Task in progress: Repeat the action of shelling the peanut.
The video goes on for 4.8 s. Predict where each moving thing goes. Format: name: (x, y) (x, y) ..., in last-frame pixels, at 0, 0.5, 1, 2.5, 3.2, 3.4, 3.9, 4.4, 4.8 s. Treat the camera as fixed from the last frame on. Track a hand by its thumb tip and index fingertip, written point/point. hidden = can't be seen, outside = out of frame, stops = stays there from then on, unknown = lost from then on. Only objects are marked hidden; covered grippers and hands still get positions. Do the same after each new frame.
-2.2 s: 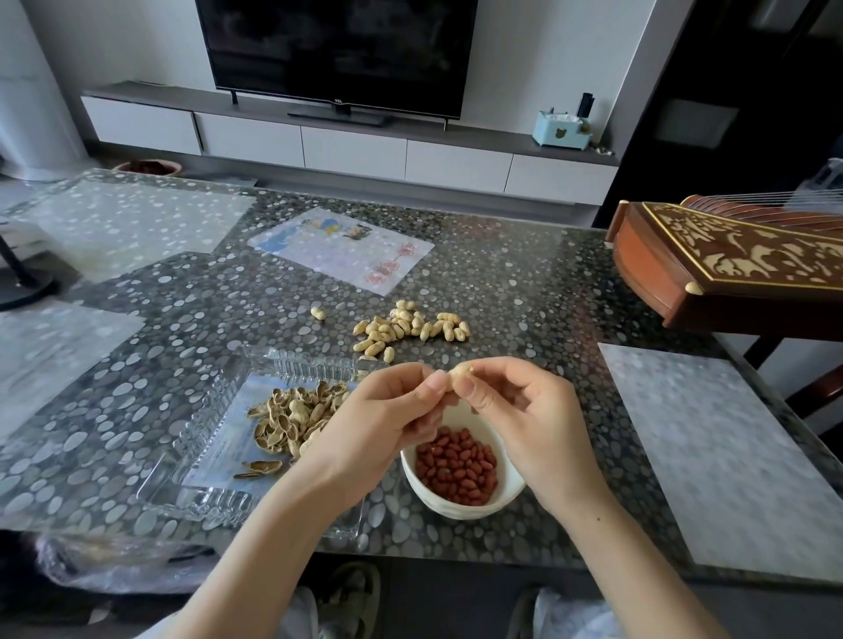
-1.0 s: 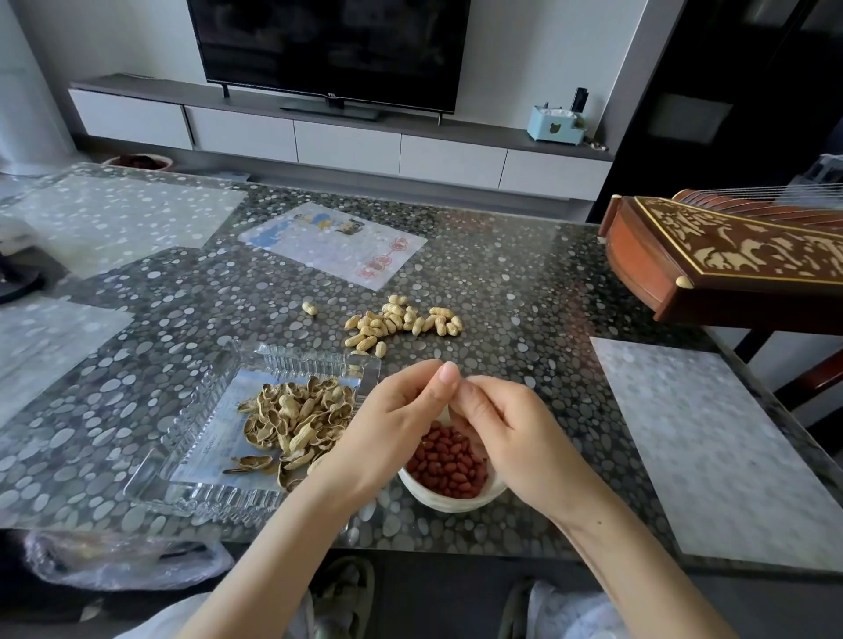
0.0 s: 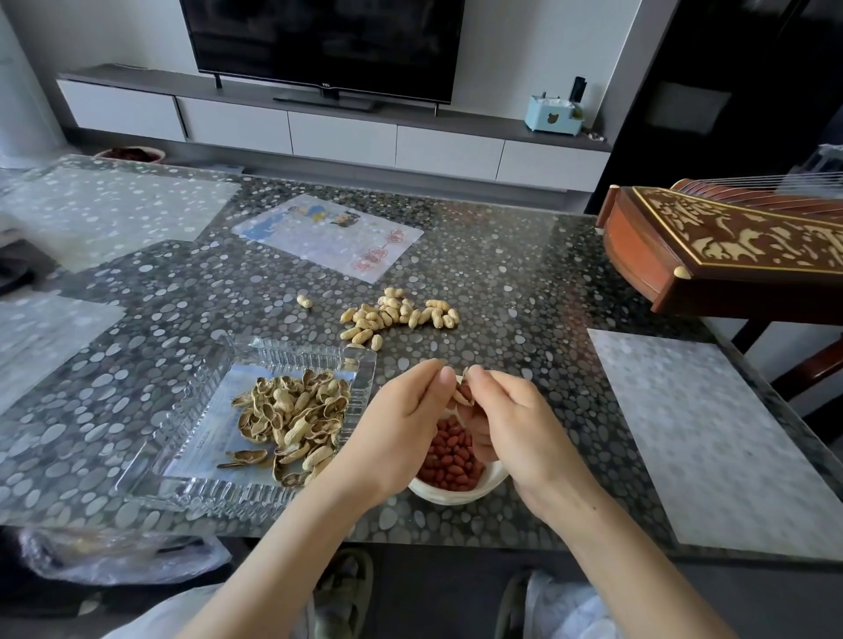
peanut in shell: (461, 391) (482, 389) (454, 365) hidden hidden hidden hidden hidden hidden
peanut in shell: (414, 319) (414, 319) (414, 319) (410, 336) (460, 380) (460, 385) (465, 389) (465, 394) (466, 397)
left hand: (455, 363)/(456, 401) (448, 367)/(431, 406) (364, 342)/(367, 382) (371, 326)/(378, 342) (462, 352)/(447, 386) (475, 353)/(461, 384) (471, 358)/(474, 404) (462, 366)/(458, 409) (462, 373)/(453, 407)
right hand: (469, 360)/(453, 415) (471, 370)/(482, 425) (451, 359)/(450, 393) (411, 334)/(394, 341) (463, 367)/(449, 403) (467, 371)/(452, 405) (467, 370)/(456, 415) (470, 377)/(431, 395) (474, 381)/(459, 410)

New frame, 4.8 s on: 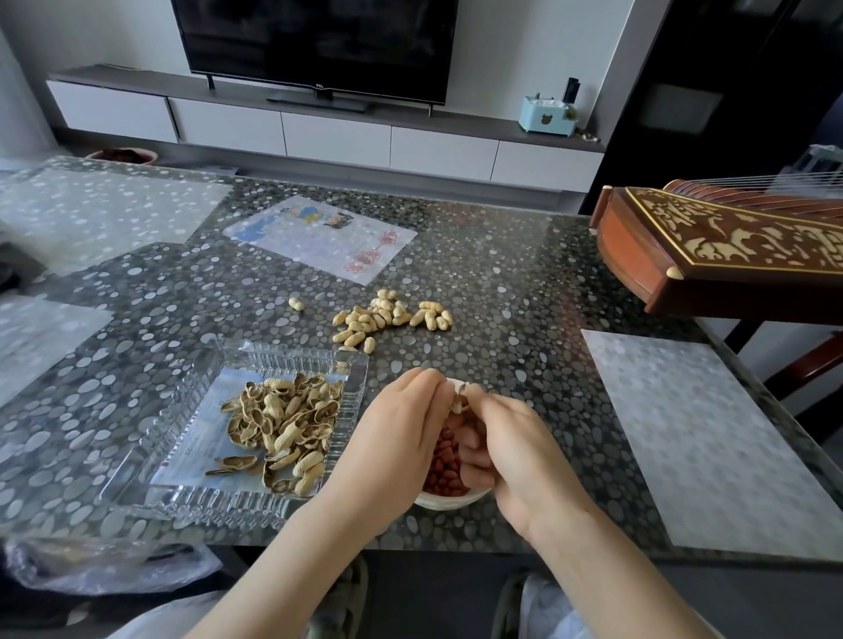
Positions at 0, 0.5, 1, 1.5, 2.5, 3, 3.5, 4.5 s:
peanut in shell: (458, 401) (469, 409) (322, 389) hidden hidden hidden hidden hidden
peanut in shell: (369, 345) (369, 345) (369, 345) (370, 345) (412, 380) (434, 386) (446, 383) (402, 378)
left hand: (453, 377)/(444, 411) (419, 362)/(409, 411) (249, 356)/(242, 389) (251, 335)/(235, 372) (421, 354)/(420, 384) (442, 352)/(461, 413) (440, 361)/(451, 412) (291, 346)/(270, 387)
right hand: (466, 384)/(450, 414) (457, 375)/(466, 426) (312, 379)/(349, 406) (364, 328)/(383, 336) (409, 368)/(407, 410) (435, 368)/(425, 413) (458, 356)/(455, 417) (399, 386)/(397, 395)

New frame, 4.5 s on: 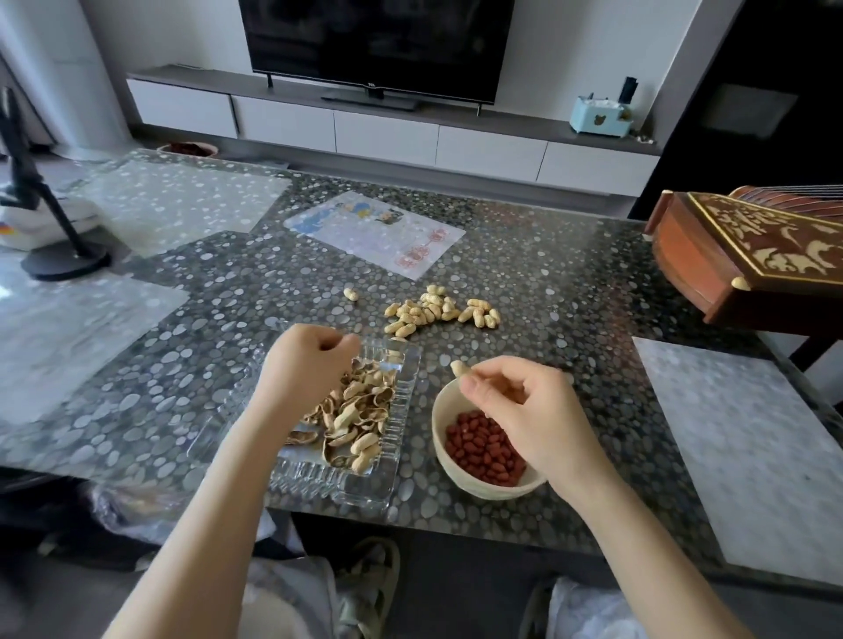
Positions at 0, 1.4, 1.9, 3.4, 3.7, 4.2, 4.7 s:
peanut in shell: (406, 331) (413, 349) (494, 365) (498, 388) (498, 390) (501, 383) (506, 386)
left hand: (353, 332)/(334, 369) (402, 320)/(402, 354) (488, 355)/(498, 394) (501, 354)/(503, 400) (496, 356)/(501, 406) (503, 349)/(502, 396) (508, 356)/(505, 395)
right hand: (458, 376)/(454, 385) (412, 344)/(402, 342) (481, 358)/(472, 367) (504, 369)/(482, 406) (507, 370)/(490, 413) (514, 362)/(485, 401) (513, 361)/(475, 387)

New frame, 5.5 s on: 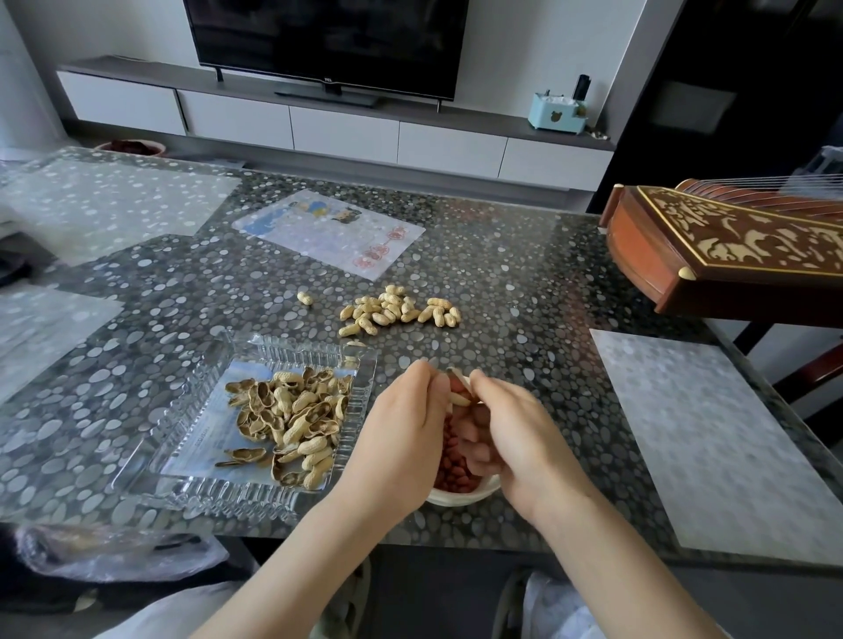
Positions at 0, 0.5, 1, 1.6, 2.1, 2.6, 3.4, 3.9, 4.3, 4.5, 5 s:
peanut in shell: (461, 391) (459, 391) (483, 404) (352, 368) hidden hidden hidden hidden hidden hidden hidden
peanut in shell: hidden hidden hidden hidden (369, 325) (341, 335) (453, 390) (441, 396) (458, 386) (465, 389) (475, 391)
left hand: (443, 364)/(438, 406) (448, 364)/(435, 406) (436, 362)/(428, 416) (265, 333)/(272, 376) (254, 316)/(228, 365) (318, 314)/(314, 353) (449, 350)/(448, 411) (446, 367)/(431, 402) (463, 355)/(480, 397) (463, 357)/(476, 400) (466, 362)/(470, 409)
right hand: (469, 371)/(451, 406) (463, 373)/(445, 392) (474, 375)/(468, 412) (356, 364)/(357, 373) (371, 323)/(382, 330) (341, 335)/(336, 339) (449, 377)/(463, 407) (438, 389)/(428, 414) (466, 360)/(457, 417) (475, 357)/(463, 421) (487, 356)/(455, 414)

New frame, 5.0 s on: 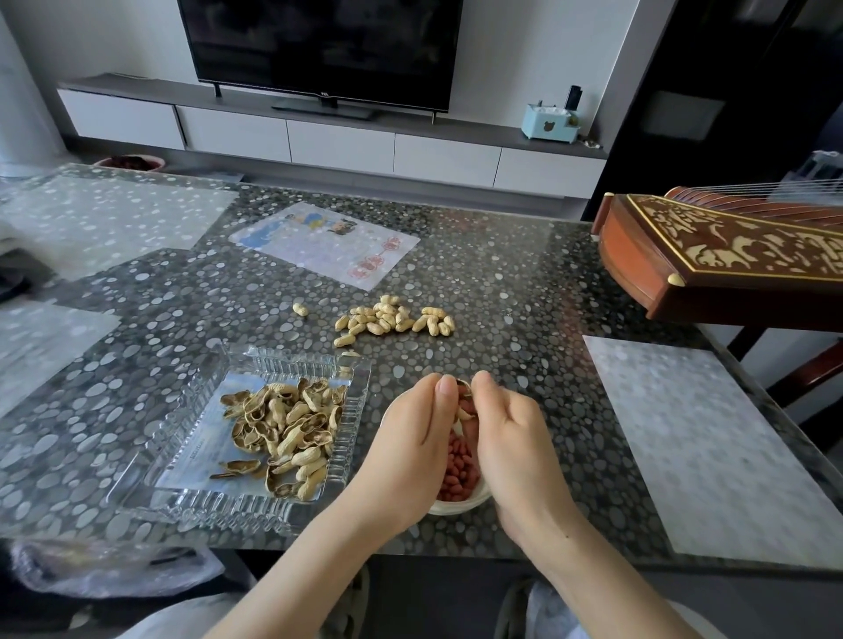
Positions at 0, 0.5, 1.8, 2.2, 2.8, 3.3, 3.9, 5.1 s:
peanut in shell: (465, 399) (480, 387) hidden hidden hidden hidden hidden hidden
peanut in shell: hidden hidden hidden (363, 351) (373, 366) (437, 376) (439, 395) (463, 400)
left hand: (455, 372)/(460, 417) (440, 365)/(443, 413) (242, 331)/(221, 378) (250, 324)/(231, 366) (356, 335)/(375, 385) (437, 384)/(441, 413) (451, 361)/(440, 419) (458, 374)/(456, 415)
right hand: (477, 365)/(446, 423) (484, 369)/(493, 418) (359, 324)/(363, 334) (339, 353)/(361, 357) (370, 371)/(373, 361) (431, 372)/(411, 382) (426, 386)/(430, 414) (474, 372)/(438, 413)

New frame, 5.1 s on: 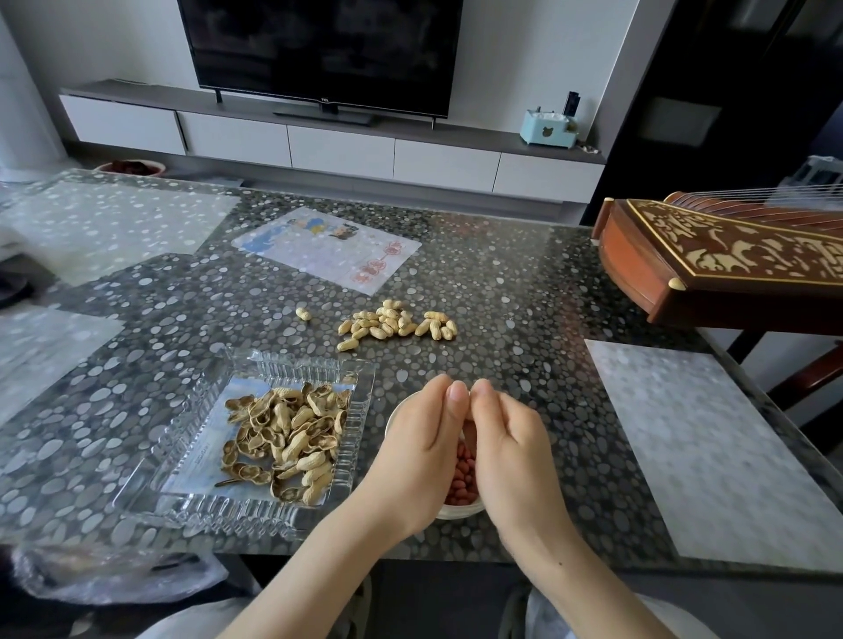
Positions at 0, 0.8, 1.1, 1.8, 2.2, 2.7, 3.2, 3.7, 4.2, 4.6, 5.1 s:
peanut in shell: (469, 404) (522, 385) (508, 386) hidden hidden hidden hidden hidden hidden hidden hidden
peanut in shell: hidden hidden hidden hidden hidden hidden (416, 377) (444, 400) (445, 400) (446, 401) (455, 401)
left hand: (465, 379)/(462, 419) (448, 379)/(430, 415) (407, 367)/(396, 410) (263, 359)/(257, 363) (245, 341)/(247, 340) (265, 339)/(269, 347) (317, 347)/(324, 355) (434, 372)/(427, 418) (438, 362)/(430, 420) (449, 368)/(434, 409) (449, 367)/(438, 411)
right hand: (480, 376)/(445, 417) (538, 358)/(528, 414) (521, 359)/(510, 417) (358, 363)/(342, 353) (381, 375)/(343, 352) (362, 371)/(351, 362) (429, 372)/(427, 365) (428, 417)/(434, 397) (446, 384)/(449, 418) (447, 381)/(438, 429) (463, 375)/(454, 426)

